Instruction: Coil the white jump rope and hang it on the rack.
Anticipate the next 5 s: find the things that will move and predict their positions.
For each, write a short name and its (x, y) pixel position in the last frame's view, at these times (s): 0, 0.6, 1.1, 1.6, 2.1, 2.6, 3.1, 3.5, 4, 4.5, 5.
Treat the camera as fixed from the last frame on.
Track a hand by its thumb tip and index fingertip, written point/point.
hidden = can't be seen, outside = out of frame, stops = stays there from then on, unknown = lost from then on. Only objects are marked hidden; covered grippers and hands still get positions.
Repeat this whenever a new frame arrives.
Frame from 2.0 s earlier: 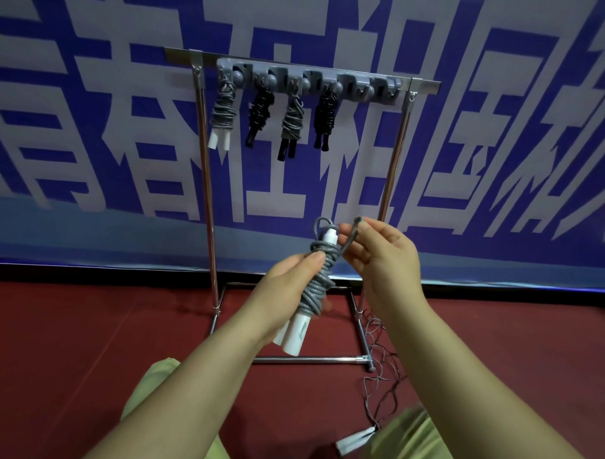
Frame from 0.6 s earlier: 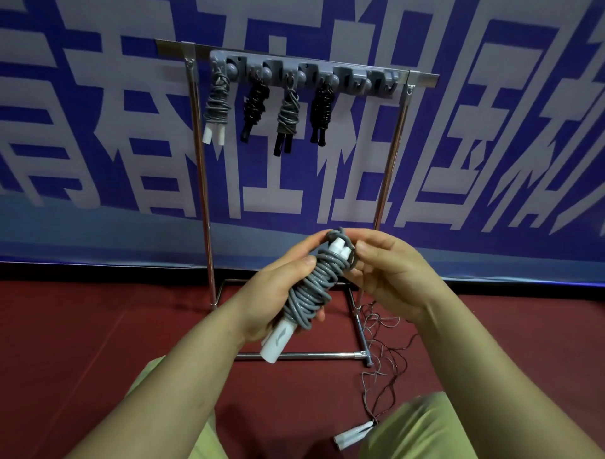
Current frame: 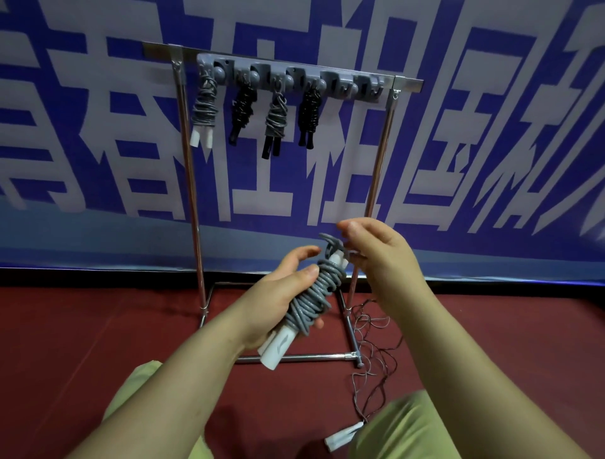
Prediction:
white-handled gray jump rope: (309, 301) (333, 233) (335, 147) (342, 135) (338, 143) (341, 129) hidden hidden hidden hidden hidden
white-handled gray jump rope: (347, 433) (347, 433) (347, 433) (347, 433) (347, 433) (347, 433) (347, 433) (347, 433) (345, 430) (321, 372) (307, 341)
left hand: (321, 268)/(329, 248) (349, 208)/(356, 220) (342, 132)/(349, 135) (347, 117)/(354, 123) (342, 128)/(346, 134) (337, 241)/(328, 232) (333, 353)/(329, 352) (337, 384)/(334, 388) (327, 377)/(326, 380) (307, 347)/(315, 357) (322, 334)/(318, 340)
right hand: (341, 223)/(334, 229) (362, 160)/(356, 172) (354, 90)/(348, 101) (350, 80)/(346, 92) (359, 107)/(349, 115) (363, 233)/(348, 240) (360, 372)/(351, 380) (356, 383)/(363, 394) (344, 384)/(349, 392) (334, 354)/(335, 351) (338, 290)/(338, 294)

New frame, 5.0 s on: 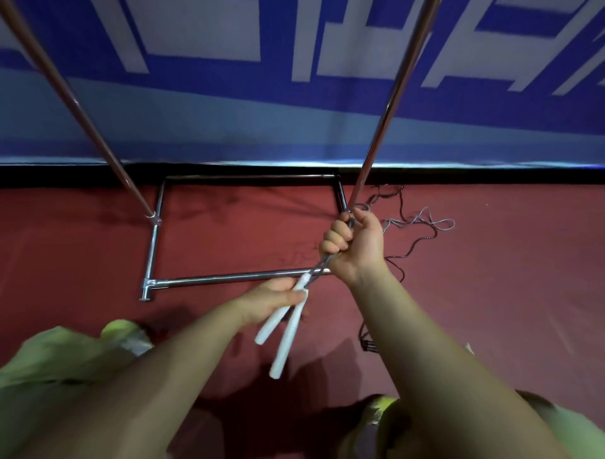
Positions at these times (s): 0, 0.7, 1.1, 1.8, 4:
white-handled gray jump rope: (291, 308) (233, 333) (229, 312) (235, 309) (244, 296)
left hand: (318, 298)/(310, 299) (269, 325)/(277, 313) (266, 295)/(269, 303) (273, 299)/(274, 311) (272, 290)/(283, 286)
right hand: (348, 214)/(348, 223) (281, 248)/(267, 271) (290, 261)/(293, 277) (284, 228)/(299, 281) (278, 256)/(299, 276)

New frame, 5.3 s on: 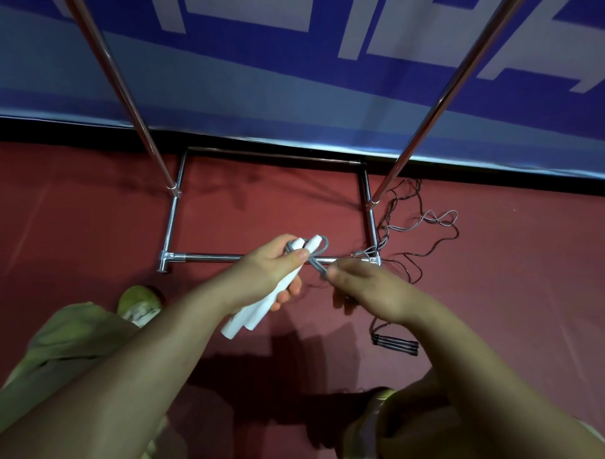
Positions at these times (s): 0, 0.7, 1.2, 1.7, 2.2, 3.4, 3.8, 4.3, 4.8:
white-handled gray jump rope: (282, 279) (329, 316) (302, 279) (296, 285) (307, 278) (307, 324) (322, 319) (306, 280) (316, 278)
left hand: (309, 249)/(312, 255) (366, 310)/(351, 317) (326, 242)/(332, 264) (327, 249)/(333, 252) (330, 274)/(335, 273) (332, 334)/(324, 344) (332, 342)/(335, 357) (324, 295)/(316, 294) (330, 300)/(310, 288)
right hand: (321, 265)/(330, 289) (334, 278)/(346, 271) (337, 233)/(326, 265) (322, 246)/(320, 275) (340, 242)/(334, 268) (339, 301)/(339, 303) (355, 259)/(335, 293) (323, 255)/(337, 291) (323, 247)/(326, 271)

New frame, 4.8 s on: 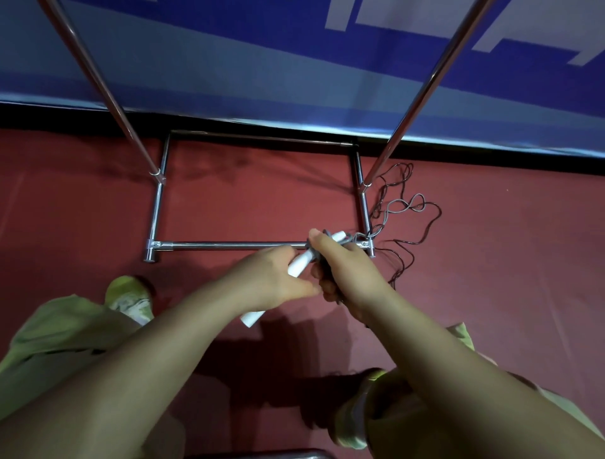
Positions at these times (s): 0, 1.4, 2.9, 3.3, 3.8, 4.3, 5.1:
white-handled gray jump rope: (302, 265) (312, 257) (316, 261) (313, 252) (309, 245) (319, 244) (319, 243)
left hand: (317, 287)/(297, 276) (318, 247)/(316, 280) (309, 243)/(321, 288) (309, 234)/(318, 287) (301, 232)/(302, 268) (324, 261)/(298, 259) (314, 230)/(317, 285)
right hand: (309, 233)/(313, 257) (325, 216)/(324, 255) (331, 225)/(348, 255) (336, 217)/(332, 252) (335, 218)/(326, 266) (325, 222)/(336, 257) (338, 209)/(342, 232)

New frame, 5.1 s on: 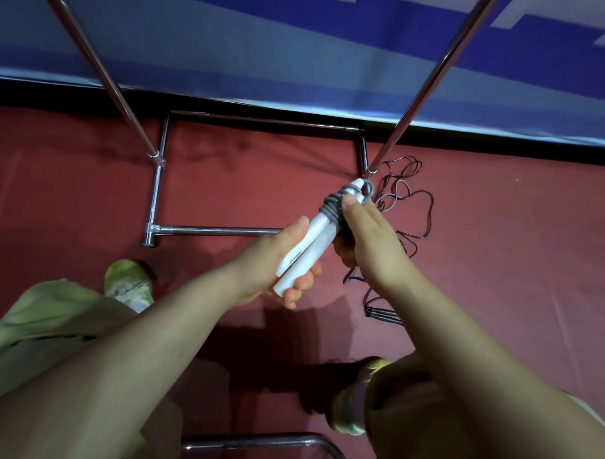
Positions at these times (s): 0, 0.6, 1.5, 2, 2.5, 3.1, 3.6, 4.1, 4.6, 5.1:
white-handled gray jump rope: (321, 230) (322, 236) (321, 252) (316, 240) (318, 246) (329, 239) (324, 241) (326, 225) (336, 235) (328, 242)
left hand: (316, 216)/(318, 274) (315, 246)/(292, 253) (304, 229)/(323, 297) (303, 230)/(309, 274) (327, 250)/(305, 262) (306, 230)/(330, 290) (301, 232)/(317, 284) (306, 237)/(294, 244) (310, 220)/(331, 266) (305, 233)/(332, 280)
right hand: (343, 195)/(346, 219) (323, 210)/(319, 242) (333, 236)/(320, 247) (332, 229)/(330, 240) (327, 221)/(323, 236) (340, 224)/(326, 211) (332, 220)/(325, 234) (322, 223)/(326, 231) (348, 229)/(336, 213) (344, 239)/(323, 234)

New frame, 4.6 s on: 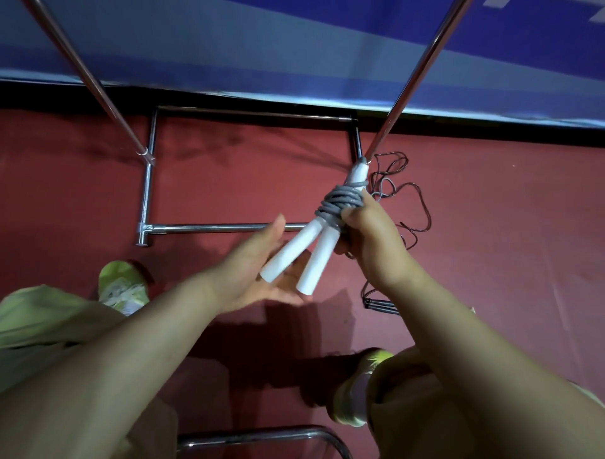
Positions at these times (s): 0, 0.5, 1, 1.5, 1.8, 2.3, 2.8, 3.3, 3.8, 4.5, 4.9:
white-handled gray jump rope: (326, 227) (318, 235) (310, 229) (311, 231) (321, 237) (319, 230) (313, 224) (318, 232) (318, 224) (312, 240) (312, 233)
left hand: (298, 212)/(323, 260) (294, 226)/(324, 273) (292, 222)/(302, 267) (316, 248)/(290, 243) (326, 254)/(315, 265) (299, 214)/(311, 276) (299, 218)/(304, 264) (308, 252)/(282, 257) (281, 204)/(334, 274) (293, 232)/(301, 276) (303, 237)/(281, 255)
right hand: (338, 221)/(325, 204) (334, 231)/(313, 227) (320, 217)/(326, 257) (318, 201)/(321, 253) (324, 213)/(343, 242) (327, 205)/(331, 236) (322, 203)/(338, 248) (317, 209)/(314, 255) (338, 205)/(321, 227) (318, 214)/(308, 266) (315, 215)/(312, 255)

